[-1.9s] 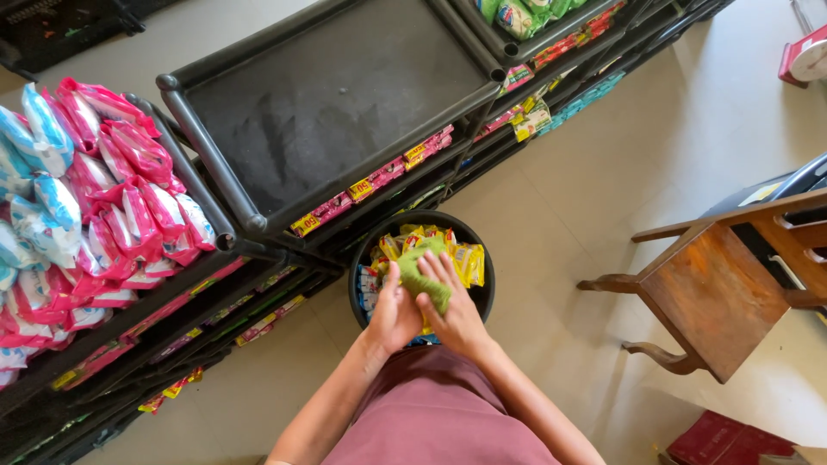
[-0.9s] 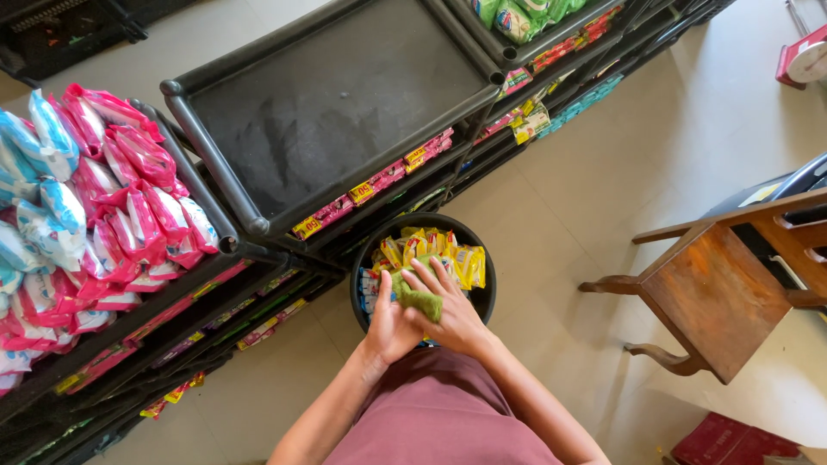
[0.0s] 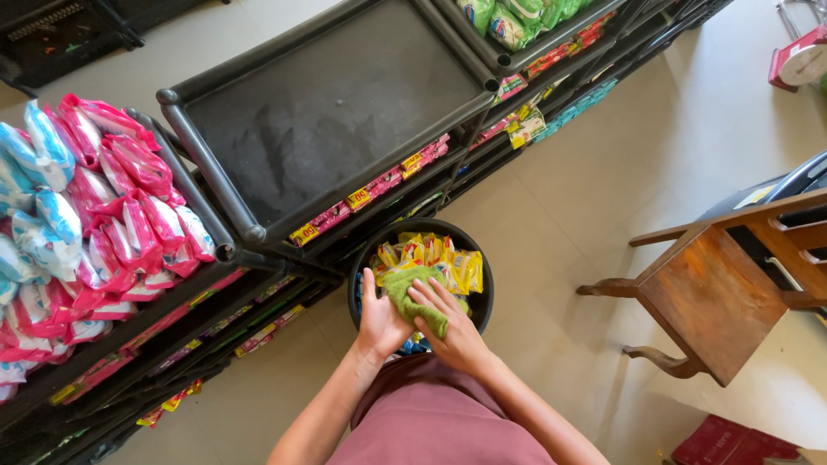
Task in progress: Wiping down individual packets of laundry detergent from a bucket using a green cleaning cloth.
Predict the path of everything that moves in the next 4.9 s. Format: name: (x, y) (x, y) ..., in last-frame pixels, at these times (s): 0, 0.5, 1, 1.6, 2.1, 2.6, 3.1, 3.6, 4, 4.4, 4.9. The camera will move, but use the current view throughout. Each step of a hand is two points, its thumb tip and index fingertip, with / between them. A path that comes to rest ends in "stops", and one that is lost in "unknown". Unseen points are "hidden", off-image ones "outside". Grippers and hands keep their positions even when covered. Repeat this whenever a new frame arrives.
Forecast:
green cleaning cloth: (416, 294) (422, 290) (412, 303) (411, 296) (405, 290) (418, 296) (414, 297) (438, 278) (455, 291) (446, 292) (437, 299)
yellow detergent packet: (415, 314) (416, 313) (396, 281) (399, 299) (396, 297) (399, 299) (404, 307) (414, 297) (427, 300) (417, 302) (410, 307)
left hand: (363, 265)/(421, 264) (375, 266)/(420, 268) (352, 267)/(416, 266) (362, 273)/(416, 271) (359, 273)/(416, 266) (375, 281)/(431, 280) (371, 278)/(430, 276) (406, 294)/(417, 290) (420, 291)/(412, 276) (407, 298)/(398, 281) (417, 306)/(401, 300)
right hand: (415, 320)/(408, 289) (413, 301)/(410, 267) (410, 328)/(401, 297) (405, 312)/(399, 284) (399, 303)/(398, 271) (406, 305)/(405, 279) (405, 314)/(405, 282) (430, 279)/(441, 260) (439, 268)/(450, 279) (434, 290)/(435, 278) (425, 293)/(419, 293)

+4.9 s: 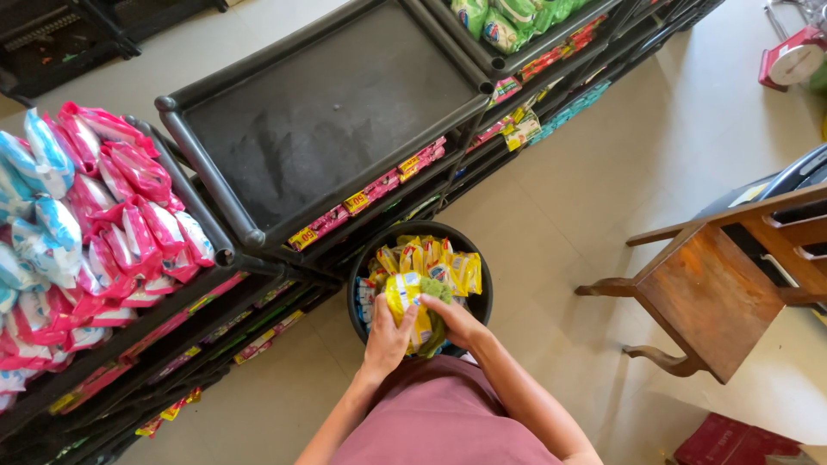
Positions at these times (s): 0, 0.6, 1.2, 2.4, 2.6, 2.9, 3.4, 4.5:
green cleaning cloth: (435, 300) (439, 306) (443, 301) (466, 256) (437, 276) (422, 298) (425, 305) (414, 286)
yellow detergent packet: (408, 307) (408, 313) (408, 303) (434, 291) (430, 305) (411, 300) (409, 291) (410, 304)
left hand: (415, 306)/(399, 301) (400, 288)/(407, 292) (394, 269)/(407, 269) (411, 274)/(442, 272) (413, 274)/(443, 269) (390, 270)/(427, 265) (377, 270)/(434, 276) (385, 274)/(428, 271)
right hand: (423, 294)/(417, 294) (422, 311)/(419, 300) (424, 316)/(424, 298) (456, 274)/(463, 269) (427, 295)/(433, 255) (415, 327)/(419, 285) (427, 327)/(420, 292) (410, 305)/(411, 266)

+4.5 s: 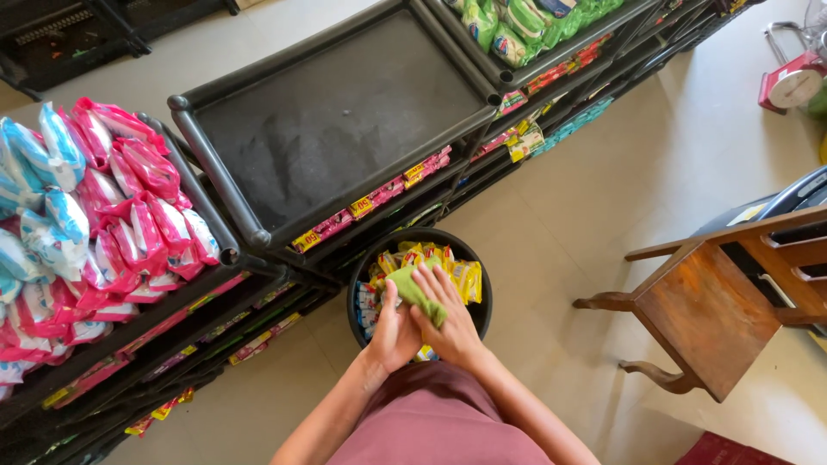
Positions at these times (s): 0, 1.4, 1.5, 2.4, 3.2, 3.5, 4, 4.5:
green cleaning cloth: (416, 292) (409, 295) (411, 293) (416, 285) (408, 296) (412, 284) (414, 297) (431, 273)
yellow detergent packet: (412, 310) (405, 313) (405, 313) (419, 318) (404, 314) (408, 309) (403, 304) (410, 288)
left hand: (388, 279)/(431, 277) (364, 272)/(420, 272) (368, 273)/(425, 272) (381, 281)/(429, 273) (365, 280)/(419, 273) (376, 280)/(424, 268) (382, 280)/(428, 276) (418, 302)/(418, 282)
right hand: (411, 311)/(414, 272) (404, 328)/(403, 291) (405, 317)/(405, 279) (416, 297)/(418, 263) (401, 325)/(404, 286) (410, 302)/(415, 266) (403, 313)/(405, 278) (438, 284)/(428, 281)

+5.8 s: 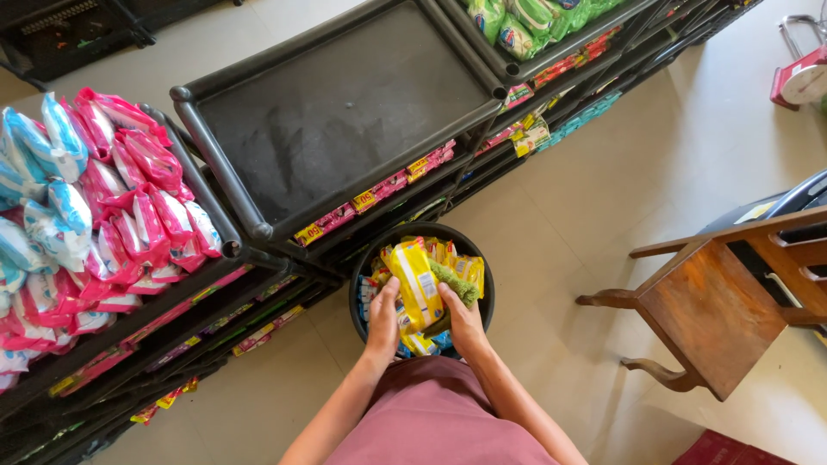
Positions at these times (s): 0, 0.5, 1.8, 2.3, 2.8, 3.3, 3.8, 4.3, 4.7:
green cleaning cloth: (455, 284) (445, 295) (425, 284) (415, 296) (415, 293) (423, 279) (429, 280) (430, 282) (414, 294)
yellow detergent packet: (416, 287) (409, 308) (414, 299) (406, 293) (397, 289) (413, 302) (421, 307) stops
left hand: (397, 281)/(414, 282) (382, 277)/(401, 275) (407, 273)/(426, 262) (381, 259)/(403, 257) (399, 268)/(409, 260) (407, 275)/(430, 272) (407, 265)/(433, 266) (416, 270)/(442, 270) (390, 265)/(413, 271)
right hand: (442, 285)/(443, 277) (431, 306)/(434, 293) (416, 312)/(423, 269) (412, 330)/(415, 291) (414, 315)/(414, 278) (420, 300)/(422, 261) (430, 293)/(432, 260) (430, 298)/(430, 261) (406, 318)/(406, 279)

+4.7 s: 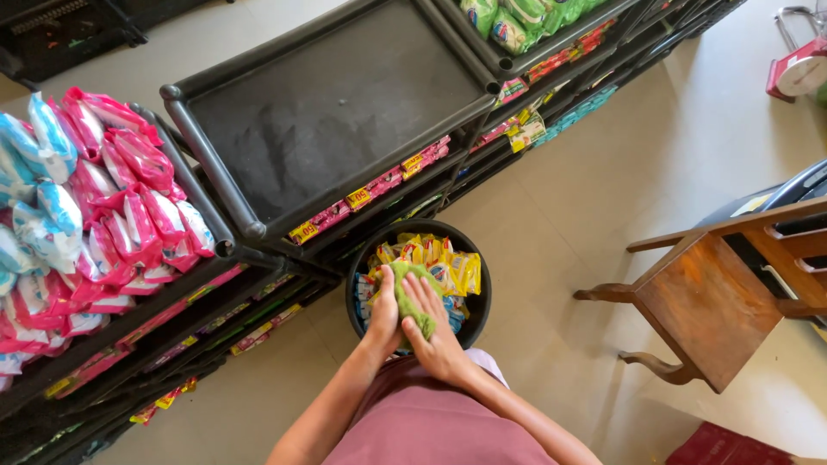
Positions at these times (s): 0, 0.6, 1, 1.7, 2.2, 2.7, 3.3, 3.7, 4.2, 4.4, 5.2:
green cleaning cloth: (411, 294) (429, 282) (440, 281) (443, 309) (442, 288) (441, 298) (433, 307) (418, 319) (415, 326) (408, 326) (404, 310)
yellow detergent packet: (421, 308) (423, 309) (430, 312) (425, 303) (428, 300) (432, 313) (424, 323) (414, 337) (414, 345) (412, 343) (406, 336)
left hand: (386, 266)/(411, 271) (415, 277)/(416, 263) (424, 285)/(425, 270) (419, 285)/(436, 294) (403, 299)/(433, 327) (405, 306)/(422, 323) (396, 295)/(417, 314) (386, 291)/(410, 304) (379, 288)/(407, 294) (381, 291)/(412, 294) (372, 294)/(412, 288)
right hand: (404, 319)/(402, 280) (430, 268)/(429, 280) (431, 268)/(432, 279) (413, 329)/(413, 305) (413, 309)/(422, 293) (415, 319)/(422, 299) (415, 320)/(419, 302) (407, 334)/(407, 313) (404, 361)/(404, 325) (401, 370)/(391, 336) (404, 323)/(398, 295)

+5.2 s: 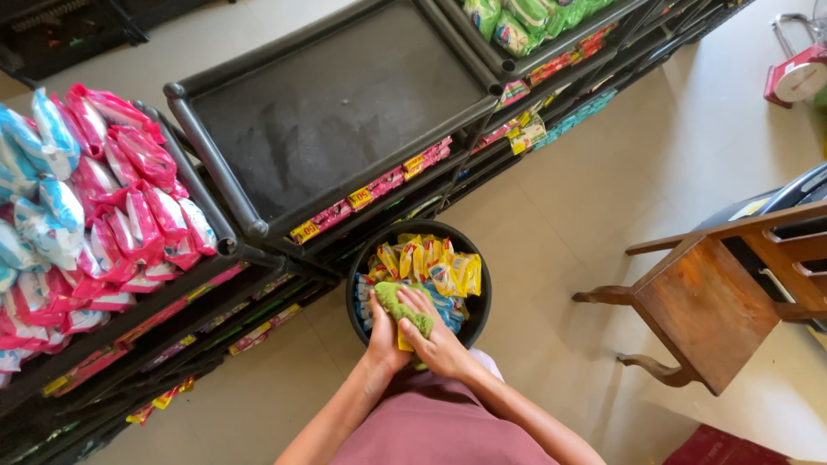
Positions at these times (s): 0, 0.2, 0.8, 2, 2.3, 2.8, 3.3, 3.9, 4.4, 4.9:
green cleaning cloth: (403, 310) (398, 316) (393, 298) (403, 299) (409, 305) (413, 292) (408, 300) (413, 301) (418, 301) (424, 289)
yellow detergent packet: (404, 336) (397, 340) (402, 331) (410, 330) (412, 333) (415, 323) (406, 327) (409, 328) (415, 330) (418, 318)
left hand: (371, 294)/(412, 288) (369, 293)/(407, 290) (367, 292)/(404, 285) (375, 288)/(413, 282) (376, 285)/(413, 286) (378, 283)/(420, 280) (374, 276)/(408, 276) (381, 277)/(418, 286) (386, 273)/(420, 276) (394, 271)/(426, 272)
right hand: (403, 324)/(398, 295) (397, 338)/(392, 309) (394, 306)/(385, 283) (408, 298)/(397, 278) (410, 308)/(403, 287) (416, 288)/(405, 272) (404, 312)/(395, 284) (408, 317)/(400, 289) (420, 306)/(415, 278) (428, 293)/(422, 270)

